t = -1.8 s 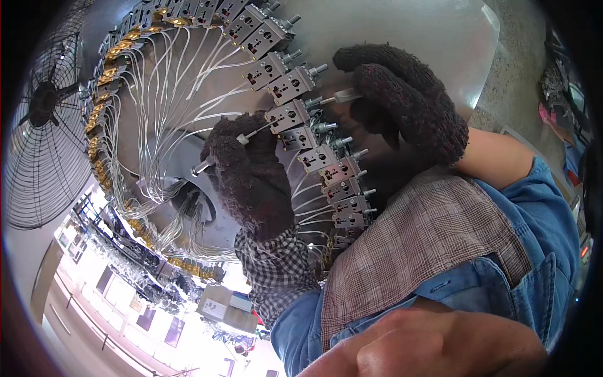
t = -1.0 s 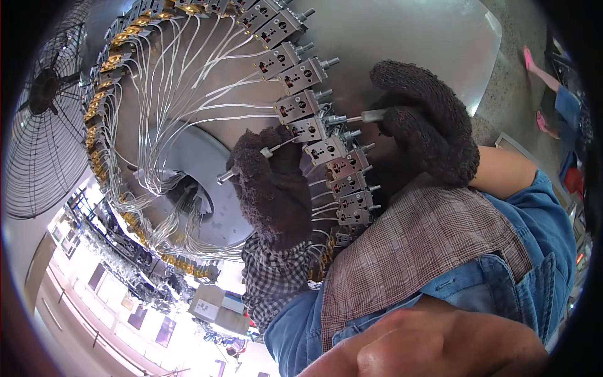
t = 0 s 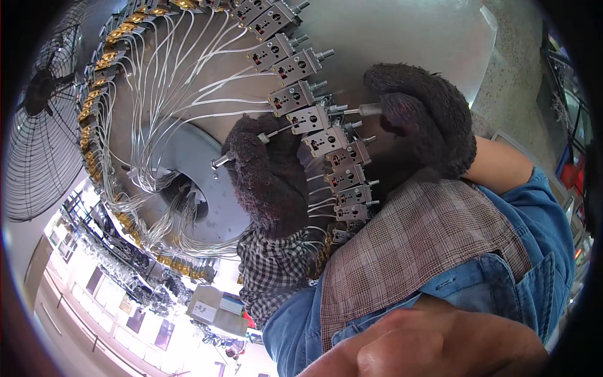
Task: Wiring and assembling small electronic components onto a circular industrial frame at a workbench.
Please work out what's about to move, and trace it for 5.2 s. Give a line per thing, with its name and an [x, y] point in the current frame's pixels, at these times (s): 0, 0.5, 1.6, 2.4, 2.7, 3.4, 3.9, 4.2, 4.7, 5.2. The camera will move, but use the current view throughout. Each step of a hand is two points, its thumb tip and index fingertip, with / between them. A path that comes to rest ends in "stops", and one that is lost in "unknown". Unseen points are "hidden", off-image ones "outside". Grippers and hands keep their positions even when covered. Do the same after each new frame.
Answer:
slim metal screwdriver with collar: [255, 142] [254, 140] [254, 138] [257, 136] [254, 141] [267, 172] [269, 165] stops
gray-handled screwdriver: [371, 110] [368, 108] [370, 107] [371, 103] [369, 104] [384, 117] [381, 120] stops
left hand: [243, 151]/[247, 120] [242, 144]/[251, 119] [239, 138]/[256, 117] [244, 138]/[257, 116] [243, 146]/[252, 117] [251, 182]/[259, 155] [257, 177]/[265, 149] [256, 163]/[277, 140] [259, 167]/[268, 140] [259, 169]/[272, 140]
right hand: [388, 120]/[372, 84] [380, 115]/[367, 78] [386, 124]/[378, 70] [386, 110]/[373, 72] [388, 106]/[377, 65] [405, 112]/[389, 68] [396, 126]/[377, 93] [398, 114]/[382, 82] [398, 108]/[381, 74] [401, 115]/[383, 76]

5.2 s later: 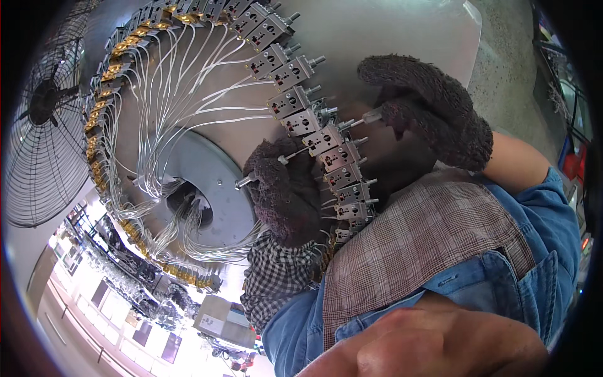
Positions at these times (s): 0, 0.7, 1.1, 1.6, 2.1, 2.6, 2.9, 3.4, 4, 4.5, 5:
slim metal screwdriver with collar: [275, 164] [278, 164] [277, 164] [284, 187] stops
gray-handled screwdriver: [374, 116] [376, 116] [375, 116] [401, 130] [384, 133] stops
left hand: [263, 170]/[274, 143] [265, 169]/[280, 146] [266, 169]/[283, 143] [262, 197]/[272, 169] [267, 202]/[284, 171] [275, 196]/[284, 170] [286, 188]/[287, 167] [275, 197]/[284, 172] [287, 190]/[290, 169] [274, 194]/[289, 169] [275, 189]/[281, 170]
right hand: [394, 112]/[375, 76] [386, 111]/[371, 82] [392, 104]/[374, 75] [414, 135]/[411, 106] [399, 134]/[392, 116] [394, 147]/[390, 126] [397, 143]/[390, 124] [395, 143]/[391, 120] [388, 137]/[384, 110] [396, 151]/[388, 120] [397, 143]/[386, 110]

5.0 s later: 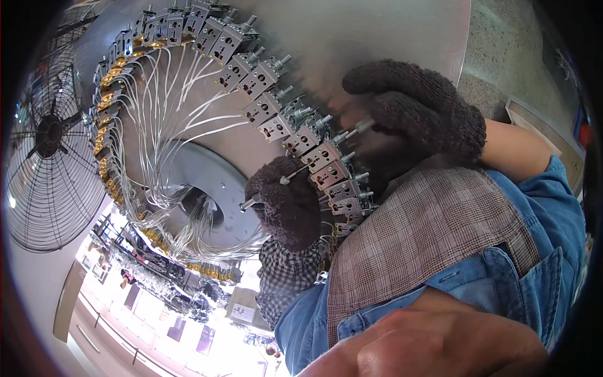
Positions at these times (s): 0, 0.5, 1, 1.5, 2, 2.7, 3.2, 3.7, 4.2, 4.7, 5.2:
slim metal screwdriver with collar: [277, 185] [279, 186] [281, 185] [277, 187] [282, 200] stops
gray-handled screwdriver: [366, 124] [367, 126] [369, 126] [365, 125] [382, 142] [373, 148] [371, 150] [370, 148] stops
circular frame with wired components: [215, 155] [215, 155] [215, 155] [215, 155] [221, 159] [226, 165] stops
left hand: [267, 190]/[273, 170] [270, 190]/[281, 169] [283, 193]/[278, 169] [272, 196]/[268, 173] [279, 209]/[284, 185] [271, 216]/[282, 191] [276, 214]/[285, 189] [279, 218]/[287, 186] [271, 217]/[280, 190] [273, 214]/[279, 189] [276, 217]/[283, 183]
right hand: [382, 132]/[367, 97] [385, 137]/[366, 105] [386, 121]/[364, 100] [382, 124]/[367, 104] [399, 153]/[389, 130] [391, 150]/[368, 118] [384, 161]/[370, 125] [385, 148]/[372, 129] [388, 143]/[369, 122] [387, 139]/[367, 121] [382, 140]/[362, 123]

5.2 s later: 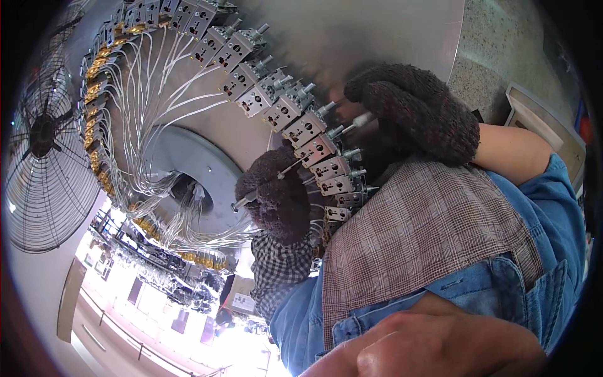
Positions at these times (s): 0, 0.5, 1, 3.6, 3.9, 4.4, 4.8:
slim metal screwdriver with collar: [273, 180] [270, 180] [261, 164] [214, 91] [222, 62] [226, 53] [227, 50]
gray-handled screwdriver: [364, 120] [363, 120] [334, 110] outside outside outside outside
circular frame with wired components: [207, 143] [207, 143] [204, 147] [216, 125] stops
left hand: [263, 198]/[272, 162] [259, 194]/[271, 165] [278, 151]/[268, 142] [203, 100]/[205, 73] [210, 72]/[212, 45] [211, 63]/[218, 37] [213, 59]/[220, 35]
right hand: [380, 113]/[358, 94] [381, 103]/[357, 83] [357, 90]/[327, 80] outside outside outside outside

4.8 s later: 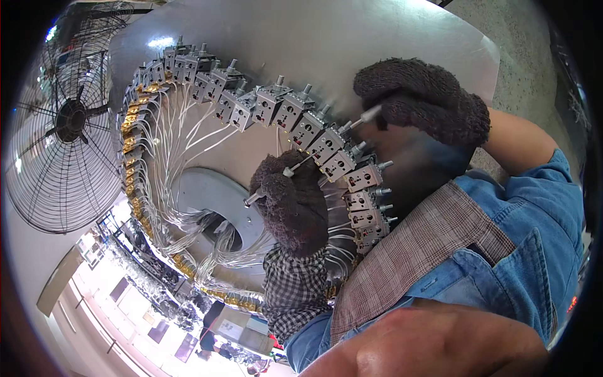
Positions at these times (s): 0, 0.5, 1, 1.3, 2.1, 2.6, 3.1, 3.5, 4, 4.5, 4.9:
slim metal screwdriver with collar: [282, 176] [283, 170] [287, 168] [289, 166] [293, 163] [296, 163] [311, 179] [315, 177] stops
gray-handled screwdriver: [371, 114] [369, 107] [370, 102] [372, 96] [376, 91] [381, 88] [412, 106] [413, 112] [419, 110] stops
left hand: [271, 185]/[275, 157] [270, 178]/[278, 151] [271, 173]/[282, 151] [271, 171]/[286, 151] [285, 167]/[283, 147] [284, 167]/[287, 145] [302, 185]/[302, 162] [303, 188]/[301, 159] [306, 184]/[305, 157] stops
right hand: [396, 107]/[367, 87] [387, 95]/[364, 75] [380, 84]/[360, 77] [377, 66]/[358, 69] [384, 76]/[361, 60] [396, 65]/[366, 53] [431, 97]/[403, 68] [427, 109]/[407, 79] [442, 111]/[412, 72] [436, 98]/[411, 70] [428, 99]/[405, 76]

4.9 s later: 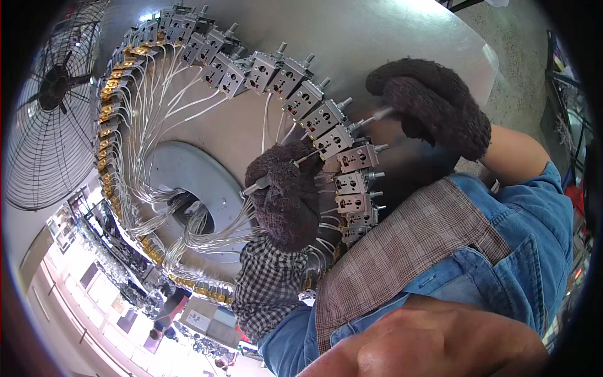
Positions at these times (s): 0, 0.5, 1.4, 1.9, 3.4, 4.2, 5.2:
slim metal screwdriver with collar: [287, 169] [285, 173] [289, 176] [291, 179] [310, 194] [297, 173] [299, 167]
gray-handled screwdriver: [383, 113] [385, 113] [389, 115] [389, 118] [419, 149] [410, 135] [410, 134]
circular frame with wired components: [229, 163] [229, 163] [229, 163] [229, 163] [245, 182] stops
right hand: [397, 106]/[378, 83] [406, 100]/[378, 79] [413, 101]/[383, 79] [404, 100]/[379, 79] [438, 141]/[425, 108] [428, 132]/[414, 101] [434, 121]/[408, 98]

